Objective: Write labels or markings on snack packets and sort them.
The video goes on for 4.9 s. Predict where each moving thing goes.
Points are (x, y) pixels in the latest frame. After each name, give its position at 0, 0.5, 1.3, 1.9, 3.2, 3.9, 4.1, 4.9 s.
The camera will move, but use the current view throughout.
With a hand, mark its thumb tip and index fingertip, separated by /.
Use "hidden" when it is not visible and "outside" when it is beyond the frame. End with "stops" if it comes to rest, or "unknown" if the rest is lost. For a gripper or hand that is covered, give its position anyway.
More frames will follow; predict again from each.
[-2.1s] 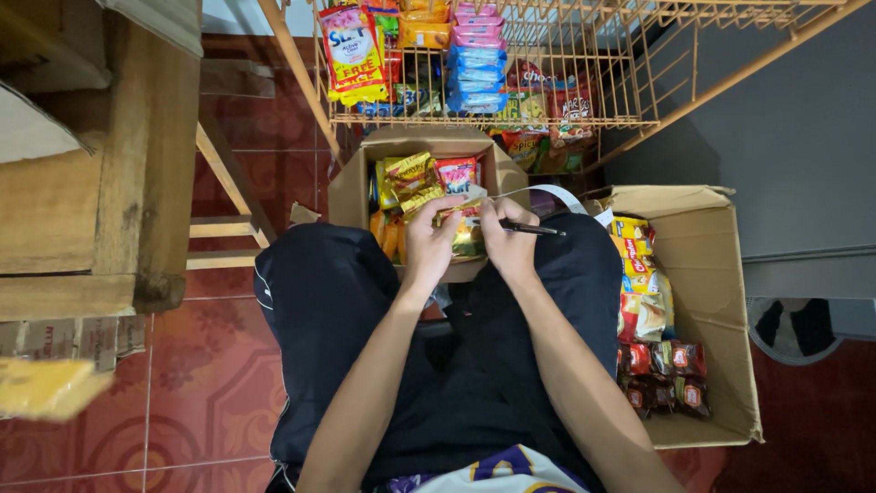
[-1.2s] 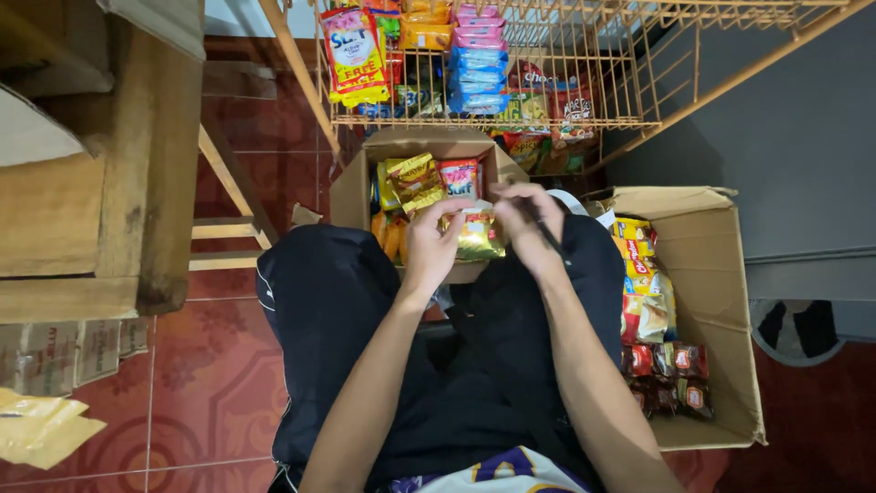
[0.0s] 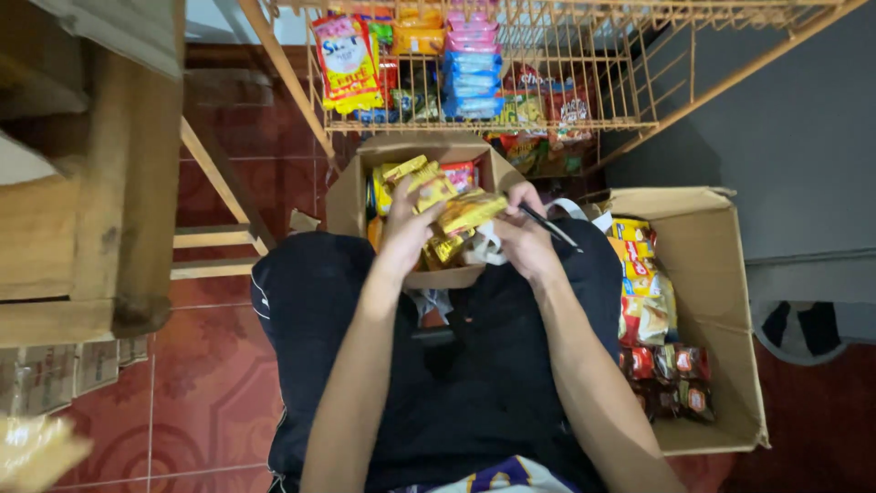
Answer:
strip of gold sachets: (452, 216) (443, 212) (433, 211) (437, 216) (427, 209) (428, 204) (440, 222) (440, 230)
black pen: (549, 227) (519, 236) (524, 233) (514, 245) (505, 251) (521, 247) (523, 243) (540, 238)
long white label strip: (490, 246) (477, 257) (489, 207) (465, 207) (477, 212) (472, 212) (476, 216) (493, 203)
left hand: (440, 201)/(411, 176) (429, 197)/(444, 185) (469, 238)/(470, 205) (438, 209)/(440, 204) (454, 218)/(468, 225) (458, 219)/(455, 220) (441, 206)/(447, 209) (432, 210)/(429, 214)
right hand: (486, 222)/(510, 205) (474, 237)/(486, 218) (490, 204)/(514, 202) (488, 210)/(507, 211) (488, 214)/(504, 213) (483, 225)/(496, 218) (499, 214)/(511, 209) (516, 217)/(523, 208)

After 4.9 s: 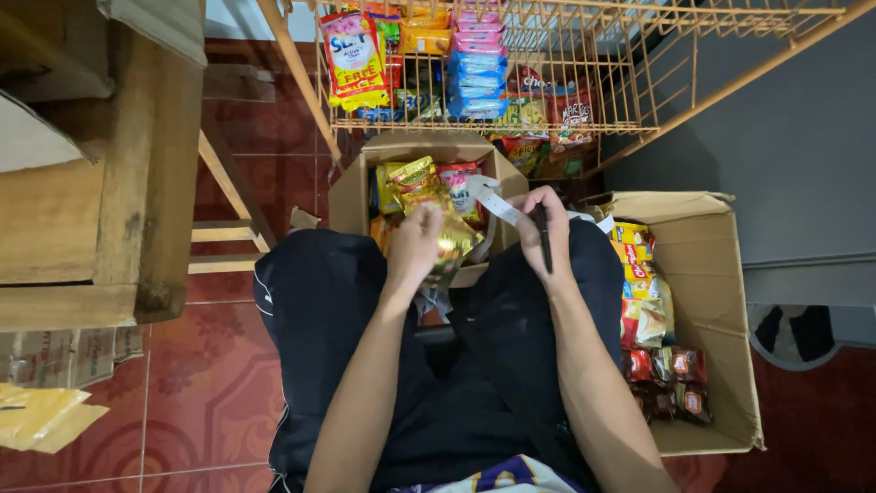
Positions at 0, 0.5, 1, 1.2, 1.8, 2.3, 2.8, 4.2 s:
strip of gold sachets: (445, 230) (430, 223) (437, 227) (442, 224) (438, 219) (440, 223) (446, 218) (455, 207)
black pen: (543, 240) (525, 259) (550, 237) (527, 250) (486, 267) (497, 246) (503, 242) (522, 235)
long white label strip: (498, 204) (467, 234) (473, 226) (465, 235) (452, 242) (454, 226) (485, 209) (498, 223)
left hand: (438, 210)/(434, 214) (465, 244)/(455, 246) (408, 193)/(419, 195) (419, 198)/(431, 204) (423, 206)/(434, 214) (430, 200)/(446, 211) (459, 209)/(451, 195) (490, 234)/(480, 212)
right hand: (520, 219)/(528, 209) (489, 254)/(491, 249) (513, 223)/(529, 217) (487, 240)/(498, 234) (462, 254)/(465, 251) (460, 235)/(481, 225) (490, 223)/(511, 217) (488, 213)/(515, 212)

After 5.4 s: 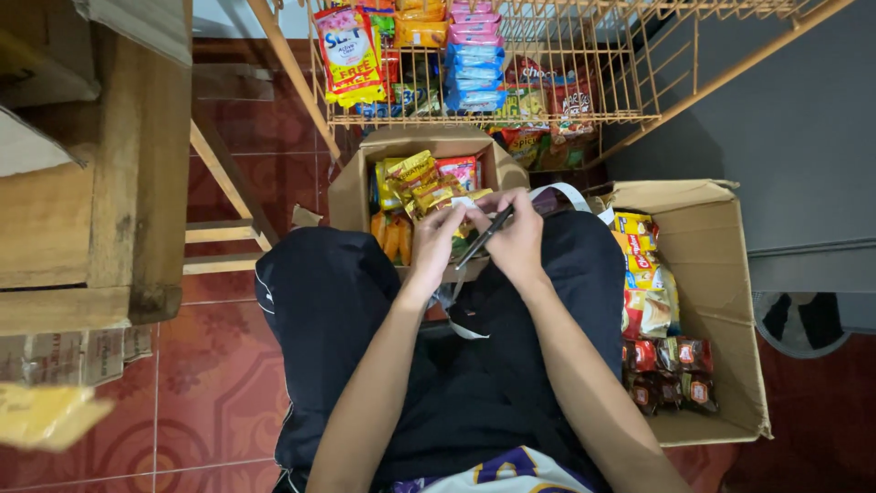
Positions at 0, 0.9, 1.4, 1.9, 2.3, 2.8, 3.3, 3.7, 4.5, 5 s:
strip of gold sachets: (435, 200) (451, 222) (452, 230) (452, 229) (458, 227) (461, 212) stops
black pen: (485, 237) (489, 246) (485, 254) (481, 270) (501, 216) (508, 221) (540, 223) (518, 227) (524, 222) (542, 208)
long white label strip: (472, 204) (471, 186) (473, 194) (469, 189) (486, 192) (539, 137) stops
left hand: (462, 209)/(471, 212) (416, 191)/(432, 193) (421, 193)/(439, 196) (413, 191)/(427, 191) (431, 188)/(436, 188) (440, 186)/(420, 192) (457, 223)/(449, 197) (460, 232)/(450, 195) (462, 232)/(448, 189) (460, 225)/(447, 186)
right hand: (472, 210)/(502, 210) (472, 219)/(496, 218) (476, 218)/(492, 222) (474, 236)/(482, 232) (462, 231)/(491, 214) (470, 221)/(496, 212) (533, 190)/(517, 190) (466, 196)/(471, 199) (471, 194)/(482, 220) (518, 179)/(507, 195)

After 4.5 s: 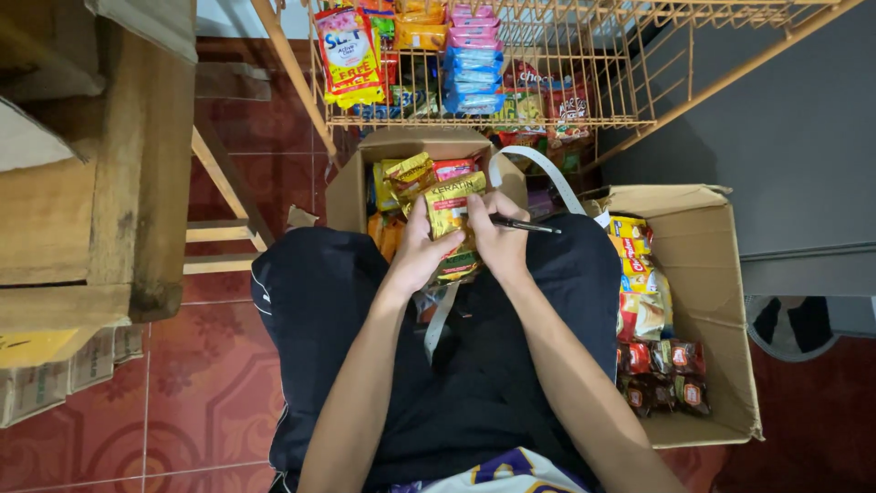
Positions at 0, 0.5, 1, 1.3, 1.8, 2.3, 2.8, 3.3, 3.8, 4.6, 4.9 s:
strip of gold sachets: (452, 214) (456, 218) (441, 207) (435, 206) (437, 191) (434, 207) (426, 207) (439, 206) (432, 204) (439, 210) (438, 213)
black pen: (524, 225) (543, 212) (518, 223) (550, 170) (521, 167) (511, 179) (498, 222) (487, 244) (465, 240) (512, 224) (465, 245)
long white label strip: (520, 151) (520, 151) (520, 151) (500, 152) (509, 139) (508, 134) (468, 119) (432, 159) (410, 160) (443, 168) (444, 170)
left hand: (462, 234)/(449, 191) (460, 227)/(448, 188) (430, 205)/(438, 189) (431, 202)/(439, 189) (437, 203)/(445, 190) (438, 217)/(432, 198) (441, 223)/(383, 197) (436, 199)/(458, 195) (442, 202)/(447, 194) (427, 194)/(445, 181) (422, 191)/(433, 172)
right hand: (473, 196)/(483, 223) (519, 182)/(508, 198) (459, 216)/(480, 206) (529, 148)/(523, 157) (517, 168)/(525, 142) (509, 186)/(513, 168) (496, 184)/(498, 177) (487, 197)/(494, 200) (463, 208)/(468, 199) (499, 193)/(514, 188) (458, 219)/(460, 213)

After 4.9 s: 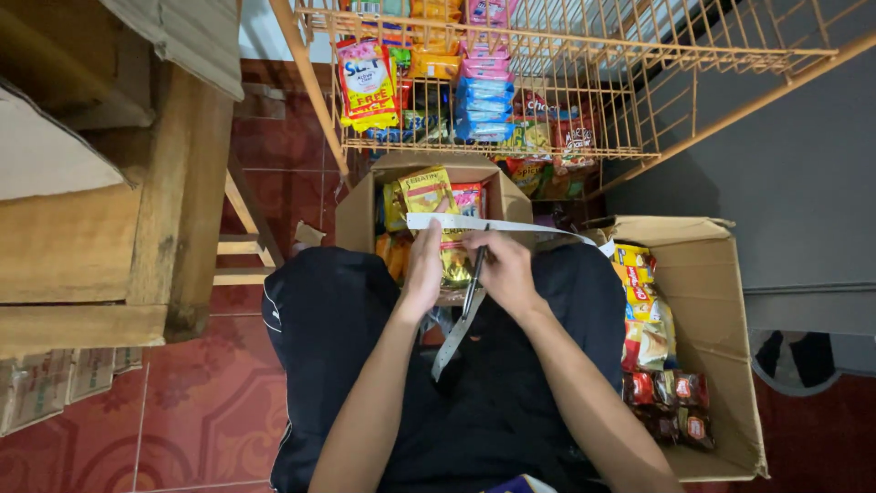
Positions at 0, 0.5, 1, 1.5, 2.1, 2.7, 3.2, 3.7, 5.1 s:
strip of gold sachets: (449, 241) (443, 241) (452, 242) (454, 241) (457, 242) (458, 240) (459, 240) (465, 223) (448, 238)
black pen: (475, 274) (482, 286) (498, 279) (541, 232) (531, 246) (551, 235) (564, 234) (548, 241) (505, 264)
long white label strip: (479, 225) (466, 226) (469, 226) (467, 226) (479, 219) (473, 224) (504, 219) (506, 247) (472, 235)
left hand: (434, 220)/(445, 201) (419, 218)/(433, 197) (456, 234)/(462, 223) (449, 229)/(442, 233) (446, 230)/(440, 233) (448, 229)/(441, 233) (455, 228)/(442, 207) (445, 194)/(417, 163) (456, 235)/(464, 228)
right hand: (468, 248)/(472, 243) (494, 255)/(479, 250) (478, 241)/(481, 237) (489, 227)/(490, 225) (484, 226)/(498, 248) (523, 212)/(508, 219) (522, 214)/(534, 209) (499, 235)/(514, 225) (486, 234)/(497, 237)

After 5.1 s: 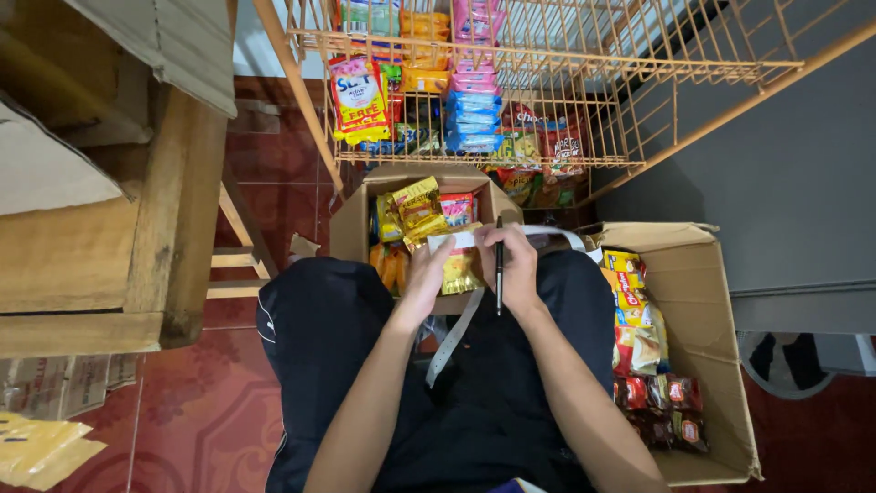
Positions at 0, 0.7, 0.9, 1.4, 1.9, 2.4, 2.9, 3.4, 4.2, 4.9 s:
strip of gold sachets: (442, 244) (431, 236) (432, 236) (453, 258) (456, 257) (461, 262) (465, 268) (466, 271) (466, 268) (444, 259)
black pen: (498, 267) (491, 271) (493, 274) (494, 283) (518, 271) (534, 256) (544, 252) (533, 253) (549, 243) (501, 251)
long white label strip: (465, 240) (460, 247) (460, 248) (477, 220) (469, 221) (460, 238) (472, 233) (472, 234) (469, 235) (524, 226)
left hand: (450, 240)/(458, 233) (458, 245)/(471, 258) (462, 246)/(475, 246) (436, 230)/(452, 236) (426, 226)/(445, 216) (432, 233)/(441, 229) (456, 239)/(448, 246) (463, 247)/(442, 247) (456, 244)/(441, 234) (442, 261)/(410, 213)
right hand: (479, 238)/(490, 241) (469, 251)/(478, 246) (480, 245)/(484, 242) (475, 249)/(476, 250) (492, 244)/(492, 241) (482, 234)/(487, 240) (491, 230)/(499, 238) (483, 234)/(494, 255) (499, 227)/(499, 242) (491, 244)/(492, 234)

